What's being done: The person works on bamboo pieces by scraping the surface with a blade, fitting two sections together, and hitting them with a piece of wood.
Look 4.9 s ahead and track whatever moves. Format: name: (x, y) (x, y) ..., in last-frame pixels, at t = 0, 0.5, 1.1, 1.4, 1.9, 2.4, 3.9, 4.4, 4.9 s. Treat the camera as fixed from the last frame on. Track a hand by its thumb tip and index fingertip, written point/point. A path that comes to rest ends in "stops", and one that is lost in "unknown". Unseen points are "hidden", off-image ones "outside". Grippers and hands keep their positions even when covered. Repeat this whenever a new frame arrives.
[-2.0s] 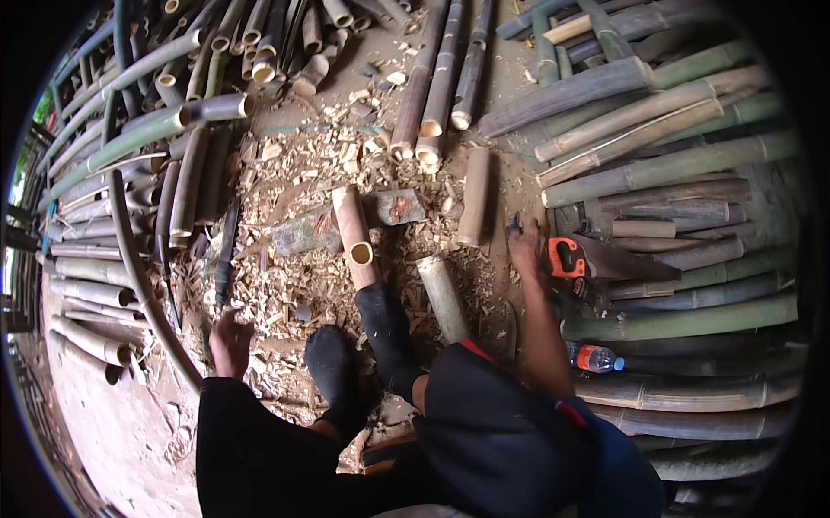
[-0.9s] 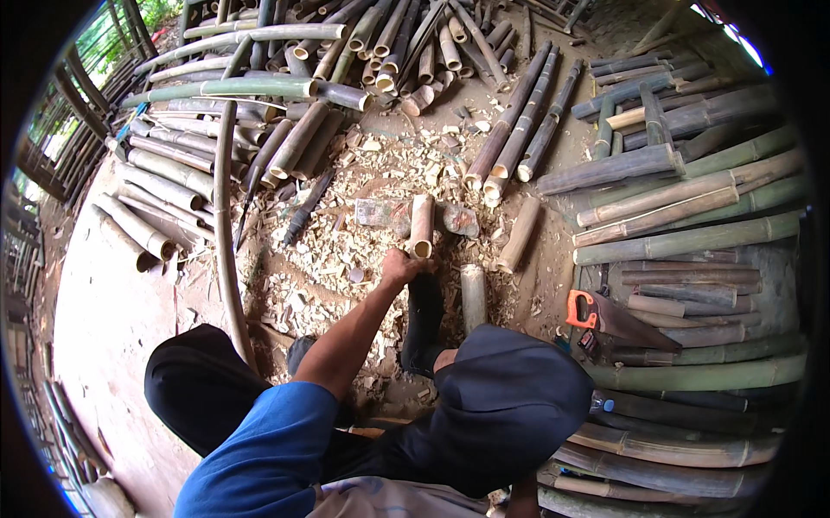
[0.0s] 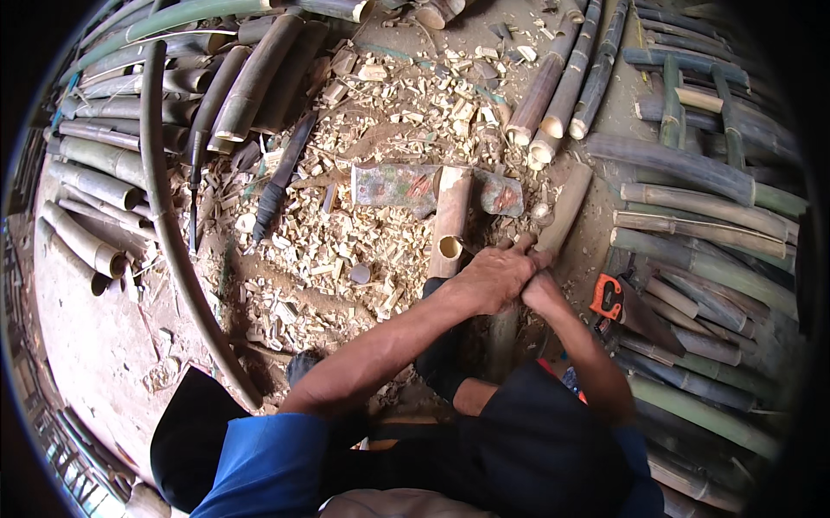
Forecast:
curved carving knife with black-wrapped handle: (477, 254) (451, 248) (470, 319) (460, 295) (418, 287) (452, 312) (421, 312) (412, 299) (429, 296)
left hand: (503, 296)/(551, 252) (512, 261)/(488, 192) (469, 317)/(513, 257) (453, 351)/(429, 288) (377, 299)/(375, 287) (467, 355)/(437, 328) (408, 353)/(392, 349) (408, 343)/(386, 333) (405, 331)/(399, 329)
right hand: (502, 267)/(509, 257) (489, 240)/(495, 237) (453, 275)/(455, 261) (480, 271)/(461, 280) (440, 271)/(417, 278) (451, 279)/(448, 295) (431, 280)/(426, 297) (422, 265)/(413, 280) (432, 280)/(405, 278)

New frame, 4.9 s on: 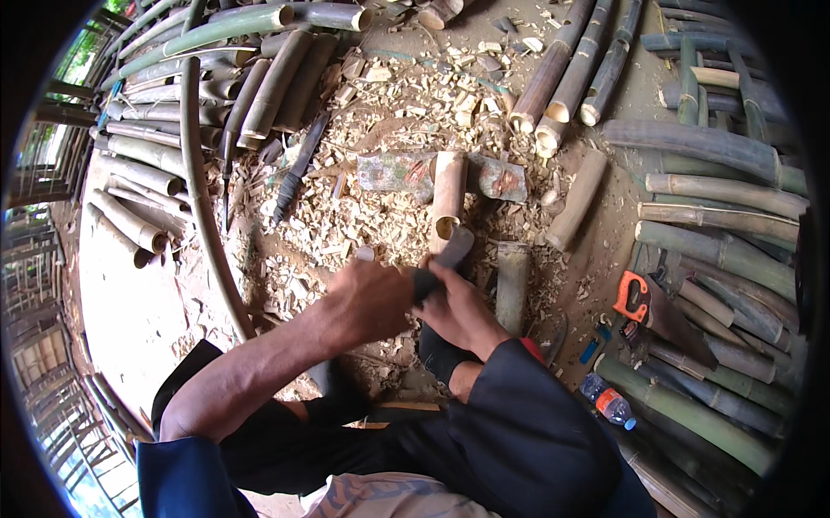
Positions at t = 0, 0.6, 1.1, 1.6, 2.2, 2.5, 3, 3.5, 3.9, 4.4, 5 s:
long brown bamboo pole: (204, 214) (204, 214) (204, 214) (204, 214) (204, 214) (199, 215) (276, 89) (515, 108) (551, 139) (599, 146) (640, 52)
curved carving knife with black-wrapped handle: (428, 276) (481, 234) (544, 167) (522, 305) (542, 309) (555, 271) hidden hidden hidden hidden hidden
left hand: (397, 304)/(393, 303) (516, 268)/(562, 228) (495, 211)/(467, 149) (504, 297)/(536, 230) (265, 192)/(221, 181) (232, 262)/(217, 262) (320, 174)/(323, 154) (508, 226)/(513, 149) (498, 262)/(505, 194) (512, 255)/(513, 202) (550, 254)/(553, 205)
right hand: (434, 262)/(412, 260) (520, 256)/(530, 231) (492, 216)/(477, 190) (492, 279)/(497, 245) (547, 272)/(540, 284) (542, 291)/(555, 286) (385, 300)/(380, 269) (459, 236)/(471, 197) (449, 234)/(456, 201) (528, 236)/(533, 229) unknown

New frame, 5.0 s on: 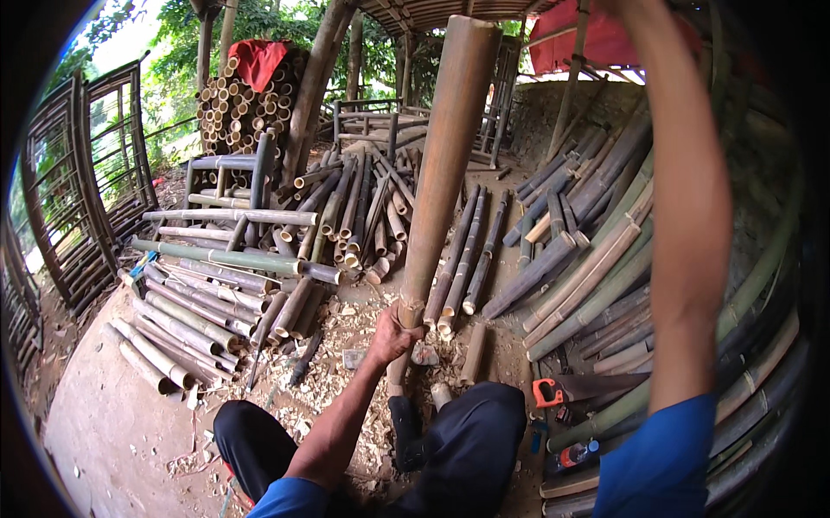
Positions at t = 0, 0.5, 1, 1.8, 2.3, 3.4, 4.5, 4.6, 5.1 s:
long brown bamboo pole: (423, 259) (423, 289) (378, 266) (316, 359) (302, 380) stops
curved carving knife with black-wrapped handle: hidden hidden hidden (490, 427) (384, 411) (410, 417) (363, 389) (366, 380) (414, 382)
left hand: (423, 331)/(418, 316) (426, 330)/(422, 305) (397, 273)/(375, 269) (339, 389)/(329, 368) (367, 428)/(360, 415) (421, 433)/(403, 436) (337, 389)/(340, 386) (351, 375)/(351, 373) (429, 407)/(444, 384)

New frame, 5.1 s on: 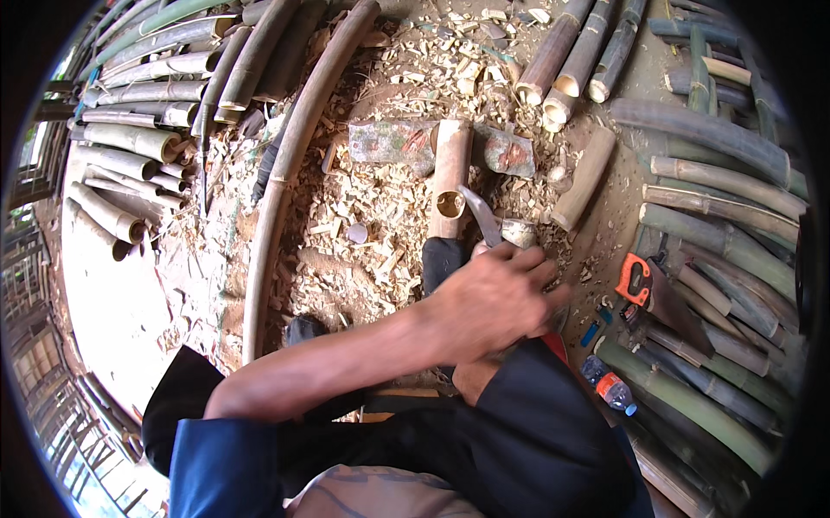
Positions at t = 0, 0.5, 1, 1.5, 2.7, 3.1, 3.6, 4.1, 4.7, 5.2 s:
curved carving knife with black-wrapped handle: (488, 227) (481, 207) (485, 210) (546, 141) (476, 290) (472, 203) (469, 217) (440, 303) (408, 236) (446, 279)
left hand: (501, 315)/(543, 281) (523, 231)/(568, 186) (528, 245)/(571, 202) (489, 190)/(479, 115) (462, 288)/(485, 279) (518, 244)/(551, 179) (517, 244)/(527, 180) (475, 268)/(507, 215) (372, 251)/(366, 236) (463, 306)/(443, 294)
right hand: (483, 254)/(477, 249) (516, 220)/(530, 198) (525, 217)/(538, 195) (471, 173)/(472, 162) (469, 280)/(476, 245) (514, 213)/(526, 193) (496, 230)/(495, 215) (459, 244)/(448, 240) (434, 223)/(415, 227) (447, 238)/(459, 254)

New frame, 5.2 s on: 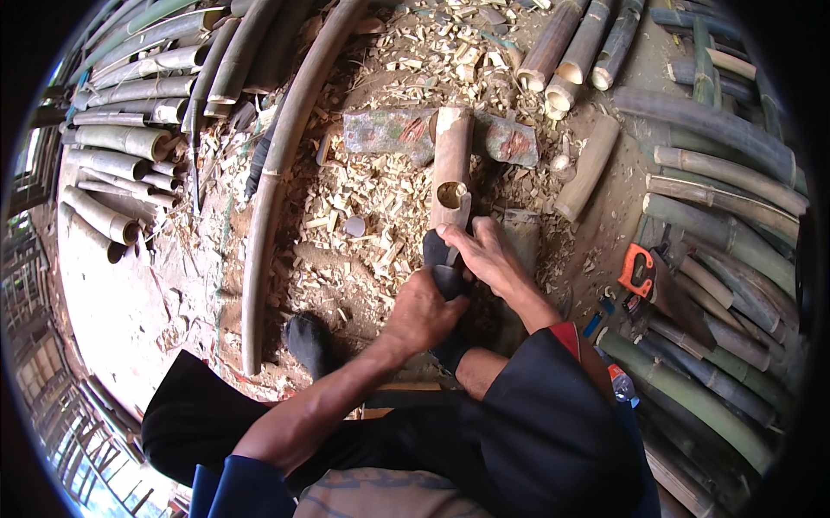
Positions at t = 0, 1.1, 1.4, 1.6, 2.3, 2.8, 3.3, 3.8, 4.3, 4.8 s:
long brown bamboo pole: (271, 179) (271, 179) (271, 179) (271, 179) (271, 179) (281, 149) outside (706, 102) (650, 137) hidden
curved carving knife with black-wrapped handle: (449, 272) (490, 247) (477, 209) (476, 215) (506, 274) (564, 254) hidden hidden hidden hidden
left hand: (467, 300)/(446, 287) (464, 330)/(465, 303) (540, 230)/(553, 142) (539, 221)/(522, 131) (471, 258)/(484, 177) (283, 223)/(256, 205) (451, 124)/(435, 44) (711, 308)/(731, 185) (626, 335)/(680, 248) (546, 282)/(574, 228)
right hand: (449, 229)/(461, 246) (477, 236)/(470, 243) (531, 214)/(531, 192) (526, 205)/(522, 186) (499, 240)/(498, 230) (551, 266)/(570, 256) (375, 291)/(390, 209) (477, 206)/(502, 162) (497, 213)/(510, 164) unknown

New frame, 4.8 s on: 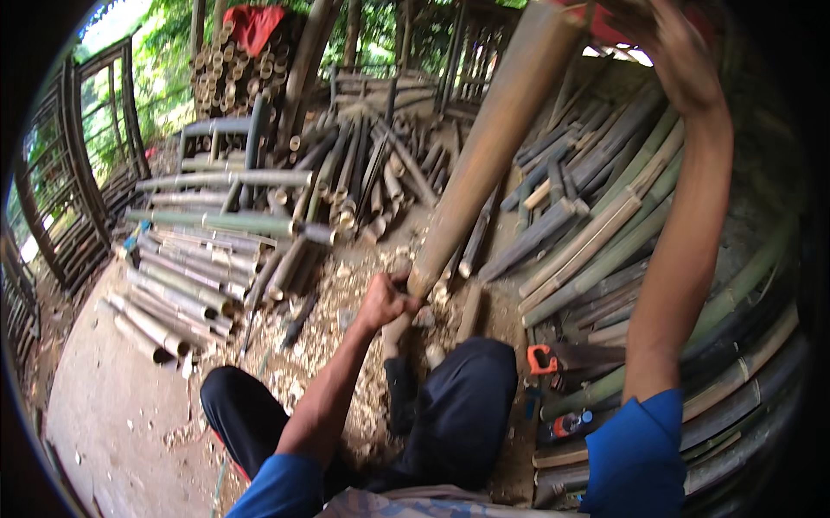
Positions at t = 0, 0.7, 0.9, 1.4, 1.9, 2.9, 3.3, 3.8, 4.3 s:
long brown bamboo pole: (451, 220) (442, 226) (419, 236) (330, 255) (471, 266) (460, 318) (436, 235) (275, 318) (264, 339)
left hand: (414, 303)/(416, 287) (409, 299)/(409, 293) (409, 303)/(411, 287) (358, 307)/(351, 293) (417, 327)/(408, 303) (436, 337)/(427, 319) (423, 274)/(416, 260) (241, 394)/(233, 381) (285, 393)/(274, 367)
right hand: outside outside/(449, 19) outside/(425, 36) (455, 273)/(454, 266) (408, 319)/(416, 291) (425, 332)/(424, 311) (435, 244)/(443, 221) (427, 360)/(423, 353) (392, 335)/(407, 338)

